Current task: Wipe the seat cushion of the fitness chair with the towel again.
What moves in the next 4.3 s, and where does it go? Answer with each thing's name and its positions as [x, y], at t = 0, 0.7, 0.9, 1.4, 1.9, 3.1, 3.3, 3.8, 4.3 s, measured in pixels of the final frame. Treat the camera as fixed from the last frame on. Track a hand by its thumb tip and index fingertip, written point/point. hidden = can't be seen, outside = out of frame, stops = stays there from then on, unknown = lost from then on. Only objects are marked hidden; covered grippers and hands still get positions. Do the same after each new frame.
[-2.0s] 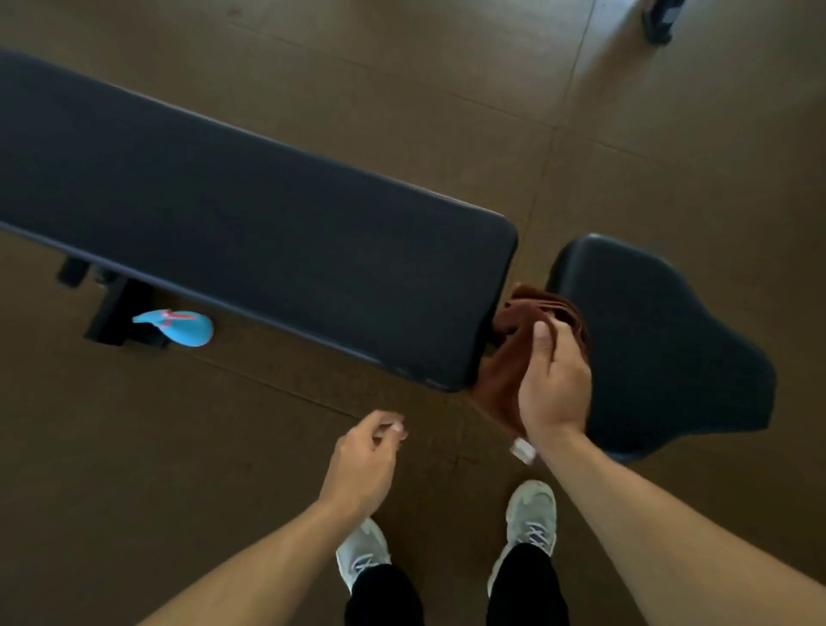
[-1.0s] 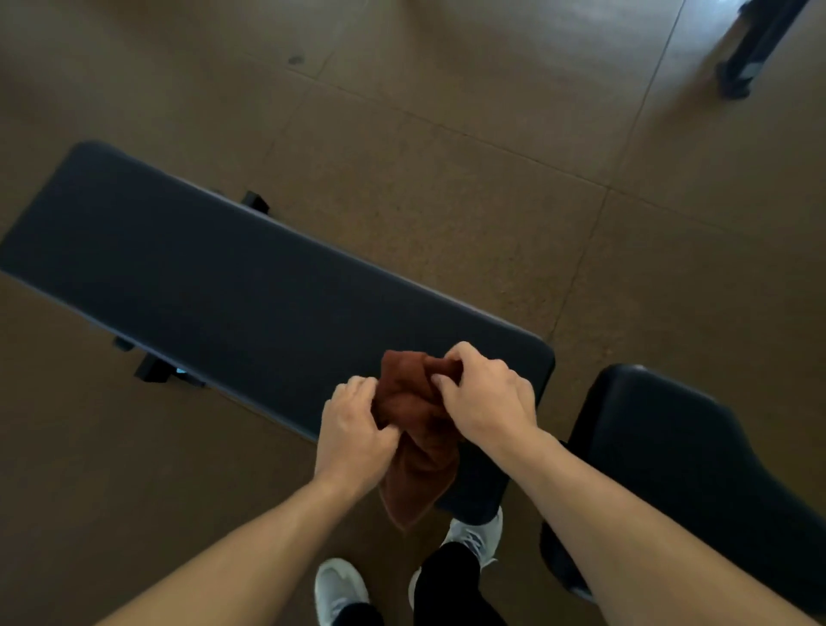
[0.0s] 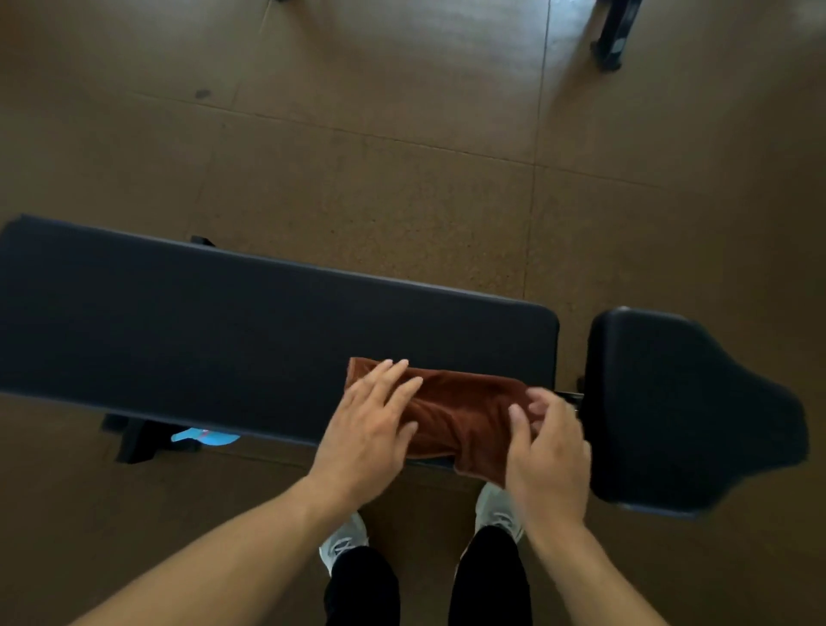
brown towel: [449, 416] [469, 439] [472, 436] [478, 468] [484, 564] [319, 375] [259, 383] [456, 433] [458, 436]
left hand: [418, 418]/[420, 370] [429, 487]/[427, 427] [458, 450]/[444, 399] [442, 462]/[440, 423] [432, 537]/[417, 529] [299, 384]/[291, 339] [242, 394]/[235, 349] [451, 427]/[453, 378] [440, 474]/[449, 409]
right hand: [517, 404]/[526, 390] [539, 403]/[549, 379] [498, 442]/[502, 411] [519, 473]/[531, 437] [524, 548]/[552, 542] [332, 392]/[344, 348] [273, 401]/[282, 358] [470, 468]/[488, 425] [471, 483]/[475, 435]

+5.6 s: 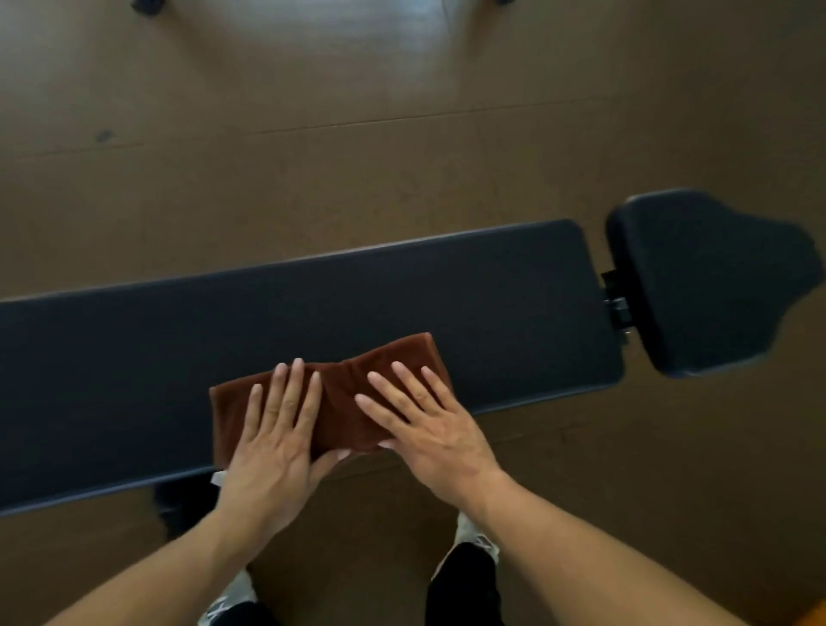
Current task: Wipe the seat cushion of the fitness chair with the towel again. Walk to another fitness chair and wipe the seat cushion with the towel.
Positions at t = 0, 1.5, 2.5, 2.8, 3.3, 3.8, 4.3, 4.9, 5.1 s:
brown towel: [336, 408] [280, 287] [58, 422] [217, 431] [486, 389] [487, 423] outside outside outside
left hand: [344, 449]/[311, 378] [247, 264]/[255, 250] [52, 454]/[29, 407] [226, 473]/[196, 417] [481, 435]/[466, 373] [471, 423]/[474, 403] outside outside outside
right hand: [387, 439]/[368, 388] [284, 252]/[287, 245] [82, 433]/[63, 391] [246, 458]/[231, 415] [541, 417]/[507, 376] [534, 431]/[496, 360] outside outside outside

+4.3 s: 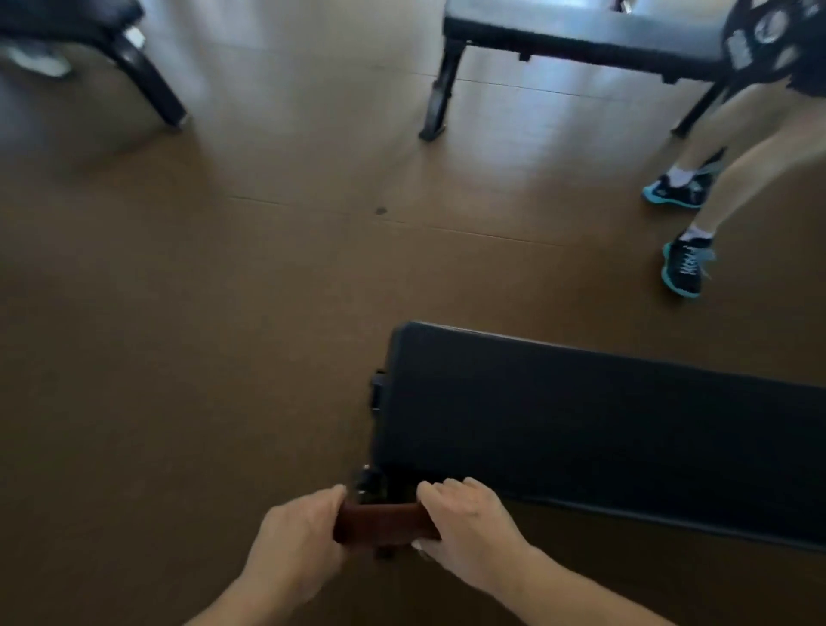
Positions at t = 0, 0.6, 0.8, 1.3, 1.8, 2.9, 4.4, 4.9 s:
brown towel: [385, 523] [225, 351] [278, 274] [302, 123] [389, 39] outside [459, 4] [527, 11]
left hand: [355, 528]/[349, 507] [179, 358]/[149, 351] [233, 266]/[212, 252] [256, 121]/[256, 117] [354, 24]/[353, 21] outside/[441, 6] [457, 32]/[450, 38] [526, 21]/[519, 17]
right hand: [409, 537]/[415, 506] [275, 359]/[285, 341] [327, 292]/[332, 281] [359, 131]/[353, 124] [435, 57]/[428, 51] outside [446, 3]/[441, 0] [527, 6]/[528, 6]

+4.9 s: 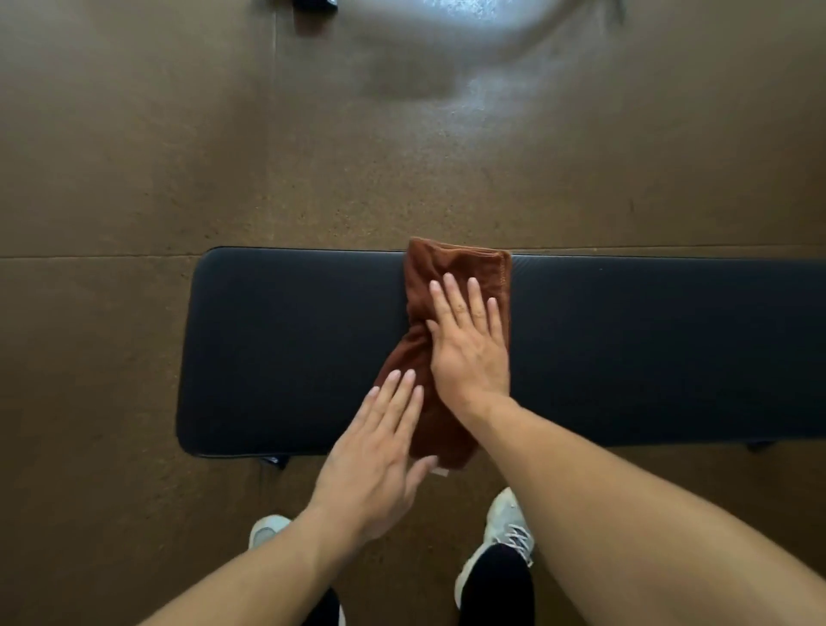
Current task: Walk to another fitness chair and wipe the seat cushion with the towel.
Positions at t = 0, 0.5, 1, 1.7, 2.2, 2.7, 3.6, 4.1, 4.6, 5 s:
brown towel: [439, 351] [610, 360] [255, 386] [392, 373] [721, 340] [601, 332] [647, 370] outside [720, 384] [662, 362]
left hand: [437, 453]/[417, 386] [594, 467]/[571, 395] [311, 532]/[266, 467] [347, 374]/[357, 326] [695, 447]/[691, 395] [476, 459]/[480, 402] [662, 385]/[630, 345] outside [715, 431]/[676, 387] [654, 386]/[613, 341]
right hand: [436, 320]/[439, 284] [608, 342]/[620, 310] [223, 433]/[193, 395] [370, 392]/[366, 342] [710, 314]/[719, 278] [554, 321]/[543, 283] [637, 435]/[610, 389] outside [729, 450]/[708, 399] [667, 409]/[645, 361]

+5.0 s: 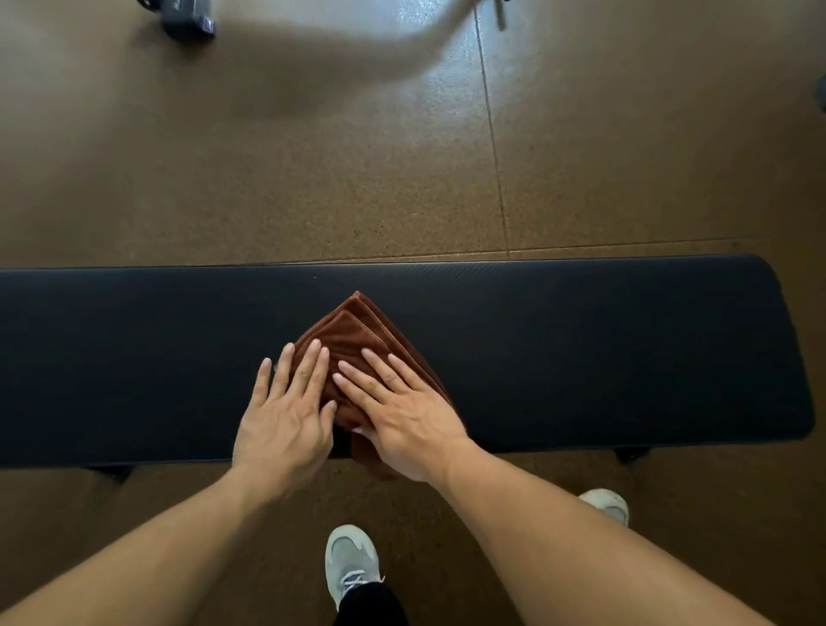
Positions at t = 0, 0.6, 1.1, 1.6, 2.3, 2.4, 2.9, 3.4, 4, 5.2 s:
brown towel: [361, 372] [627, 317] [759, 367] [588, 395] [409, 395] [446, 394] [741, 390] [784, 389] outside [767, 394]
left hand: [333, 397]/[318, 350] [620, 283]/[607, 242] [758, 362]/[757, 318] [561, 432]/[554, 384] [387, 441]/[371, 395] [426, 439]/[407, 392] [737, 417]/[713, 366] [767, 381]/[758, 381] outside [726, 358]/[697, 321]
right hand: [353, 421]/[341, 371] [635, 304]/[628, 261] [765, 392]/[754, 347] [572, 462]/[563, 411] [431, 456]/[398, 414] [471, 452]/[438, 411] [753, 461]/[739, 399] [782, 376]/[803, 333] outside [822, 363]/outside

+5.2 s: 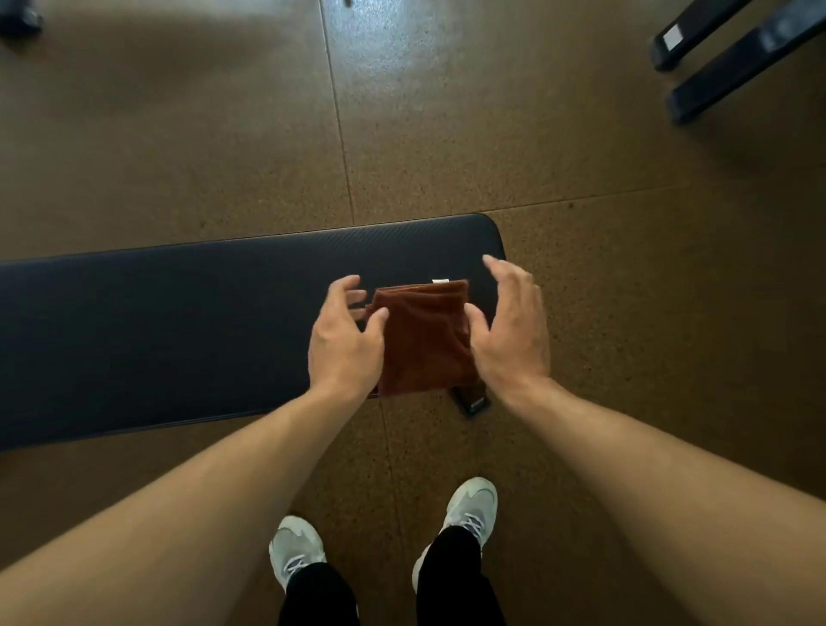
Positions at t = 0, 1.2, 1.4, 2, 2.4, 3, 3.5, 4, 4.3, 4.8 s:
brown towel: [423, 337] [496, 283] [491, 315] [182, 358] [344, 252] [486, 309] [293, 361] outside outside [196, 263]
left hand: [382, 308]/[363, 278] [480, 313]/[475, 279] [456, 371]/[457, 331] [105, 479]/[89, 438] [290, 329]/[275, 288] [404, 346]/[411, 299] [165, 463]/[155, 414] outside outside [179, 303]/[181, 260]
right hand: [469, 304]/[486, 259] [486, 298]/[501, 256] [471, 349]/[473, 309] [166, 399]/[154, 359] [338, 247]/[340, 215] [489, 320]/[497, 293] [259, 417]/[273, 361] outside outside [197, 283]/[219, 250]

